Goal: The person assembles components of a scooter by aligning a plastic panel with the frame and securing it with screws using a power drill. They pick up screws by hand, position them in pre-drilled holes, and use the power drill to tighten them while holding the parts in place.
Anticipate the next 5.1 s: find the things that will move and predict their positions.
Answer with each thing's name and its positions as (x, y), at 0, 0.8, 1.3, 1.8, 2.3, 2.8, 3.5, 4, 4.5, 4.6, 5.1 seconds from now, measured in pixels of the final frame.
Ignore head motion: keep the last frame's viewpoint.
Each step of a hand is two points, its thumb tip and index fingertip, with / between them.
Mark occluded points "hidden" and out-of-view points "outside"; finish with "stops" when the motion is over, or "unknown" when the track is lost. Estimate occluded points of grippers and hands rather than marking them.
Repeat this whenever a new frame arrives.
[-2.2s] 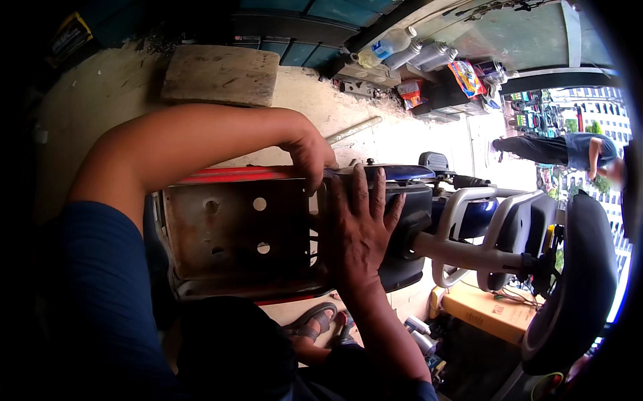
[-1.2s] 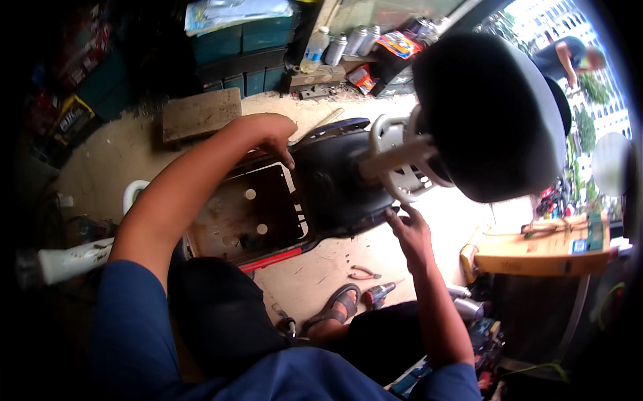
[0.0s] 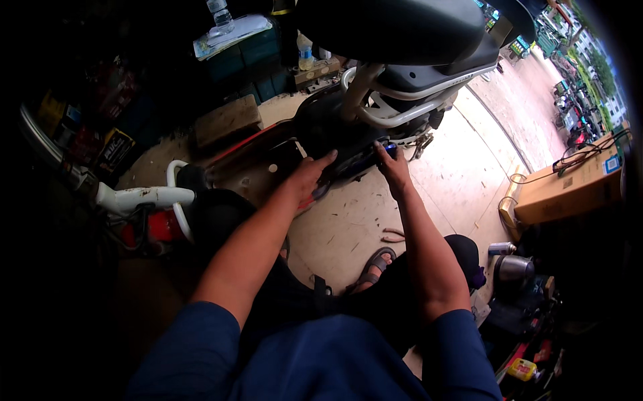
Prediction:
dark blue plastic side panel: (354, 165) (357, 163) (359, 169) (360, 169) (347, 172) (338, 177) stops
left hand: (334, 153)/(330, 160) (307, 130)/(318, 149) (294, 146)/(299, 156) (312, 141)/(316, 160) (337, 166)/(331, 165) (337, 168)/(323, 163) (338, 165)/(322, 161) (333, 165)/(320, 161) (331, 166)/(323, 161) stops
right hand: (376, 144)/(382, 146) (380, 145)/(386, 142) (380, 150)/(385, 144) (382, 149)/(393, 146) (358, 165)/(367, 157) (344, 181)/(347, 171) (344, 180)/(341, 175) stops

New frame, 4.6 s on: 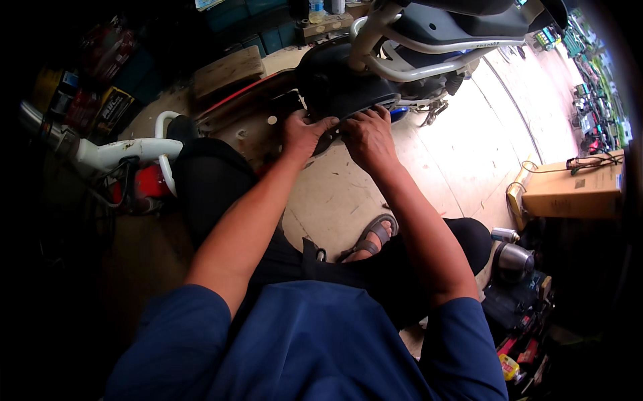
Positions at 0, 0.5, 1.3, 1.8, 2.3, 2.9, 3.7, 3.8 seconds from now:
left hand: (334, 120)/(326, 114) (338, 120)/(330, 112) (330, 113)/(331, 114) (334, 109)/(338, 114) (336, 106)/(334, 111) (329, 97)/(325, 105) stops

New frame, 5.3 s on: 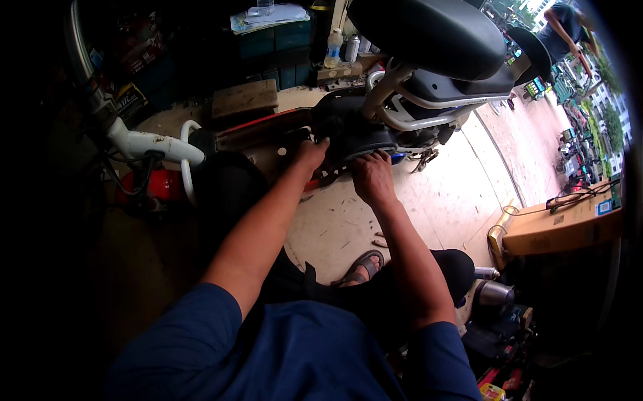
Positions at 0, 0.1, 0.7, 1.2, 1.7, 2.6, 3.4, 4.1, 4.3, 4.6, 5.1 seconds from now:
dark blue plastic side panel: (352, 168) (352, 168) (352, 168) (352, 168) (352, 168) (352, 168) (352, 168) (369, 166) (365, 167) (370, 166) (364, 165)
left hand: (330, 140)/(325, 148) (328, 144)/(326, 154) (323, 168)/(326, 161) (324, 163)/(325, 158) (336, 166)/(334, 160) (336, 164)/(335, 161) (338, 165)/(335, 157) (339, 164)/(335, 157) (337, 165)/(334, 156) stops
right hand: (358, 168)/(351, 166) (358, 169)/(351, 167) (359, 169)/(351, 166) (359, 167)/(350, 165) (357, 169)/(350, 168) (358, 167)/(355, 166) (360, 164)/(359, 166) (388, 154)/(395, 136) (387, 153)/(395, 141) (392, 153)/(402, 142) (385, 149)/(398, 142)

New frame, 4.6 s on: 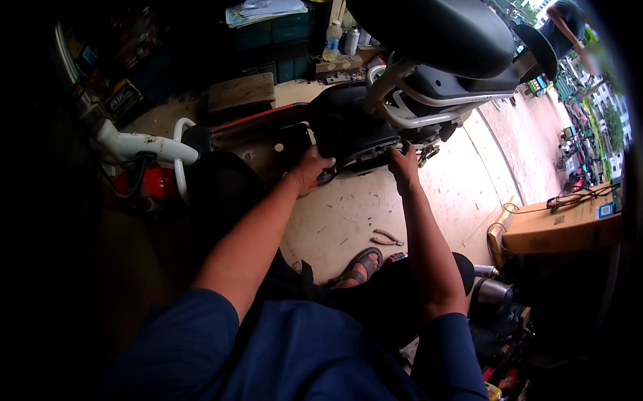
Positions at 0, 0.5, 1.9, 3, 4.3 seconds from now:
left hand: (333, 160)/(330, 153) (329, 159)/(327, 152) (320, 172)/(310, 155) (320, 172)/(313, 158) (319, 169)/(309, 148)
right hand: (389, 149)/(399, 138) (382, 145)/(395, 137) (380, 145)/(395, 136) (386, 134)/(383, 131) (382, 134)/(384, 124)

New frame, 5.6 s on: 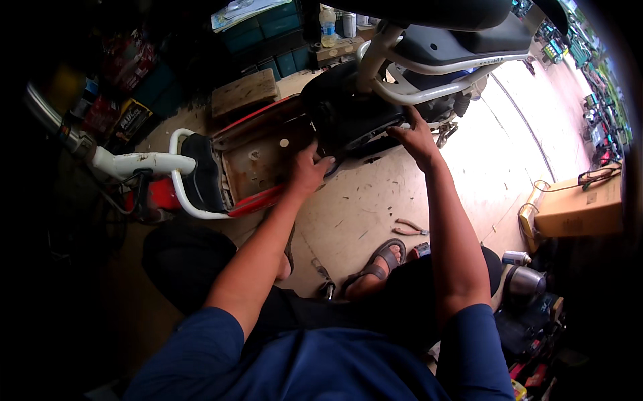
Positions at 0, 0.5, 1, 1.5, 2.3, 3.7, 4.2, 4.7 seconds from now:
left hand: (334, 160)/(322, 141) (333, 160)/(318, 139) (337, 159)/(322, 133) (337, 158)/(322, 132) (339, 158)/(325, 132) (299, 82)/(306, 70) (310, 110)/(330, 103) (309, 109)/(325, 108)
right hand: (391, 129)/(402, 101) (389, 116)/(403, 100) (396, 127)/(409, 115) (401, 132)/(411, 122) (399, 131)/(410, 119) (398, 135)/(411, 123) (321, 95)/(316, 69) (315, 106)/(311, 79)

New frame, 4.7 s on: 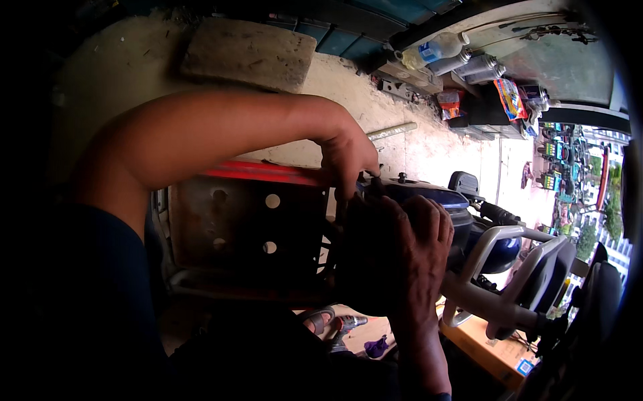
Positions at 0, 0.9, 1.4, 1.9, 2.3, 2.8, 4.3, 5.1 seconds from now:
black plastic scooter cover: (387, 256) (393, 255) (395, 259) (402, 260) (405, 260) (402, 260) (398, 255) (396, 262)
left hand: (340, 194)/(356, 189) (342, 194)/(355, 188) (341, 194)/(355, 189) (373, 185)/(387, 166) (478, 227)/(469, 216) (465, 220)/(464, 207) (459, 223)/(468, 206) (461, 222)/(471, 206)
right hand: (363, 241)/(393, 200) (354, 229)/(383, 197) (354, 231)/(374, 194) (357, 238)/(365, 207) (354, 240)/(360, 207) (354, 242)/(357, 212) (336, 249)/(335, 229) (366, 231)/(381, 210)

